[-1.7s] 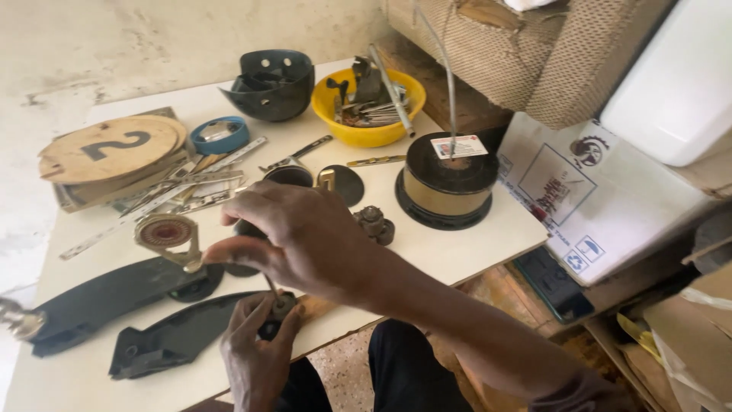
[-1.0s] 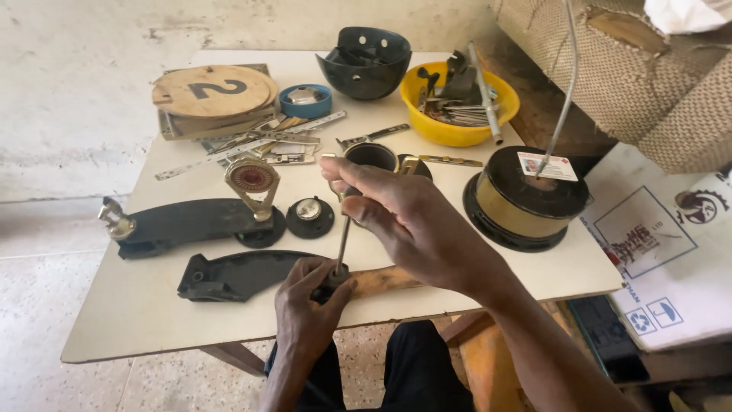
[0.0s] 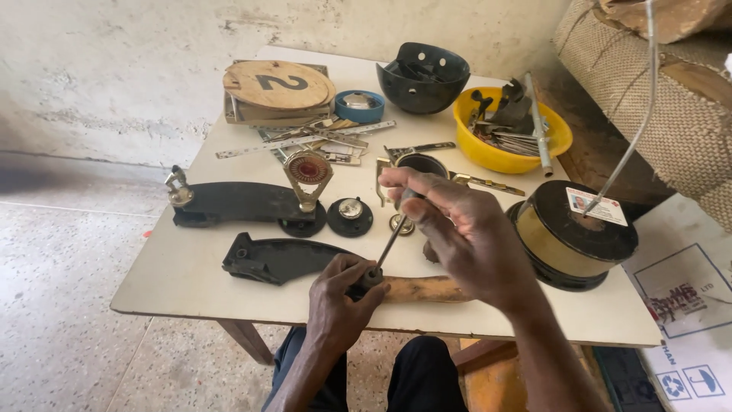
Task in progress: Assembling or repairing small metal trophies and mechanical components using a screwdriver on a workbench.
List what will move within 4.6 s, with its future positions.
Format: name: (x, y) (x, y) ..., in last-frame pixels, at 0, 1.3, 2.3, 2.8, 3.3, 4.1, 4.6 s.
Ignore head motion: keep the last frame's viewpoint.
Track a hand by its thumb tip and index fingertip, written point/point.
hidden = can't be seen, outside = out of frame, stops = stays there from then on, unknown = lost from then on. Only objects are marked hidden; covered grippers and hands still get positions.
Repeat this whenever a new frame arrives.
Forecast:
right hand: (404, 205)/(386, 177) (412, 208)/(402, 171) (400, 214)/(400, 197) (409, 209)/(400, 168) (400, 209)/(395, 187) (407, 209)/(408, 180) (388, 205)/(402, 192)

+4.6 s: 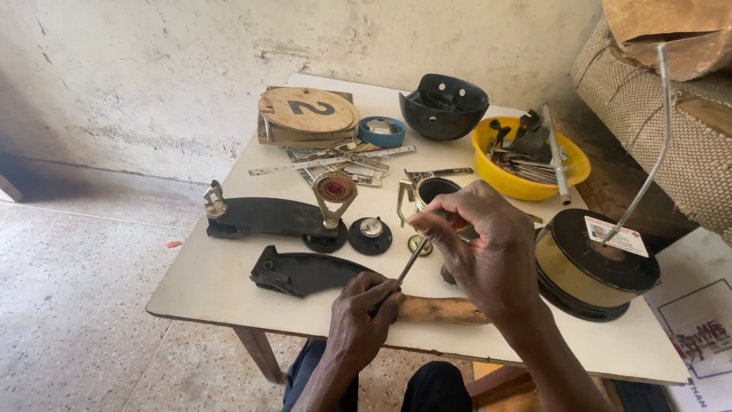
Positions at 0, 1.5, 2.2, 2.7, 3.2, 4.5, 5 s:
screwdriver with dark handle: (419, 247) (420, 256) (430, 252) (437, 250) (431, 249) (434, 247) (420, 250)
right hand: (414, 223)/(426, 212) (435, 242)/(420, 209) (425, 239)/(426, 206) (426, 237)/(427, 203) (434, 234)/(419, 210) (427, 232)/(437, 199) (429, 237)/(423, 197)

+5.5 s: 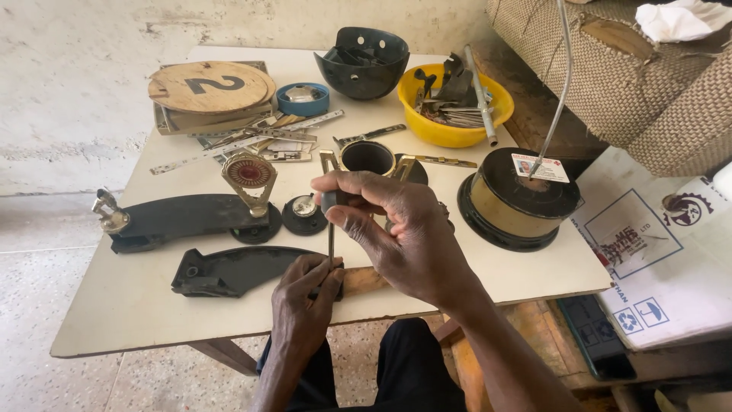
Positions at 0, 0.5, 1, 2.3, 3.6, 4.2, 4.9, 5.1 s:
screwdriver with dark handle: (331, 230) (332, 234) (346, 236) (466, 214) (551, 277) (523, 241) (486, 223) (485, 219)
curved black plastic piece with wooden handle: (284, 264) (284, 266) (290, 266) (304, 274) (314, 273) stops
small round black knob: hidden hidden hidden (320, 272) (434, 271) (434, 273) hidden hidden
left hand: (340, 273)/(341, 258) (339, 274)/(341, 265) (341, 275)/(341, 265) (333, 267)/(331, 256) (446, 279)/(434, 260) (447, 283)/(434, 262) (446, 274)/(438, 266) (443, 270)/(437, 270)
right hand: (328, 213)/(319, 180) (313, 225)/(307, 187) (319, 221)/(333, 197) (512, 167)/(504, 156) (597, 252)/(595, 243) (555, 212)/(549, 201) (509, 194)/(482, 165) (494, 200)/(490, 183)

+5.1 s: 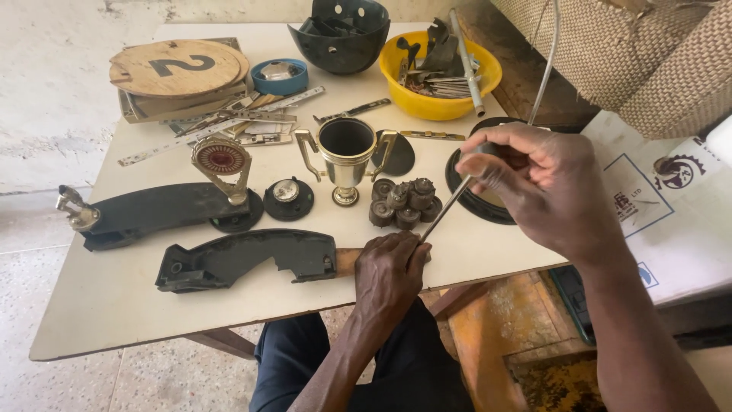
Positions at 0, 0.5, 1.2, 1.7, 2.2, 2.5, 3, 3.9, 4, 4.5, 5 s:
left hand: (425, 245)/(420, 246) (424, 244)/(419, 247) (421, 243)/(415, 258) (421, 243)/(418, 252) (422, 244)/(418, 254) (423, 245)/(418, 252) (421, 245)/(419, 253) (419, 246)/(415, 261) stops
right hand: (467, 168)/(465, 150) (470, 185)/(455, 152) (469, 175)/(455, 145) (472, 174)/(457, 151) (479, 172)/(473, 147) (467, 161)/(474, 141) (466, 173)/(474, 153) (458, 168)/(472, 150) (471, 177)/(466, 144) stops

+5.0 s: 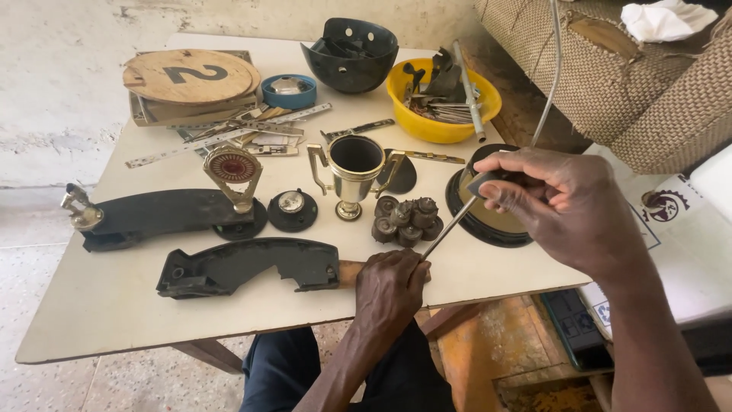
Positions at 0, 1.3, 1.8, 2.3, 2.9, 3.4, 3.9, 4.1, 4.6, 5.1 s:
screwdriver with dark handle: (463, 212) (462, 220) (460, 218) (464, 218) (464, 214) (460, 214) (506, 226) (521, 230) (465, 279) (455, 284)
left hand: (422, 263)/(416, 278) (423, 265)/(418, 278) (423, 265)/(416, 279) (422, 265)/(414, 282) (422, 265)/(413, 281) (424, 264)/(417, 277) (429, 268)/(414, 279) (434, 271)/(417, 270) (435, 284)/(415, 246) (268, 289)/(254, 251)
right hand: (485, 197)/(482, 166) (463, 198)/(462, 197) (463, 199)/(456, 185) (472, 201)/(465, 175) (469, 197)/(492, 171) (471, 200)/(483, 178) unknown

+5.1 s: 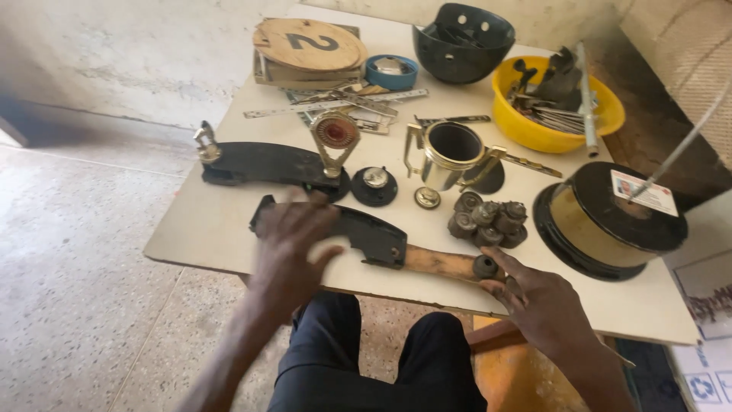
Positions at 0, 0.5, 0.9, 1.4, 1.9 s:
screwdriver with dark handle: (530, 296) (517, 299) (507, 301) (477, 281) (479, 278)
curved black plastic piece with wooden handle: (373, 238) (364, 233) (302, 218) (282, 205) (281, 208)
small round black knob: (486, 268) (476, 265) (411, 249) (386, 233) (387, 229)
left hand: (343, 251)/(339, 213) (267, 231)/(270, 200) (198, 221)/(205, 193) (177, 212)/(181, 185) (190, 221)/(185, 183)
right hand: (492, 291)/(486, 244) (476, 289)/(474, 244) (407, 270)/(412, 230) (383, 253)/(389, 213) (384, 247)/(392, 207)

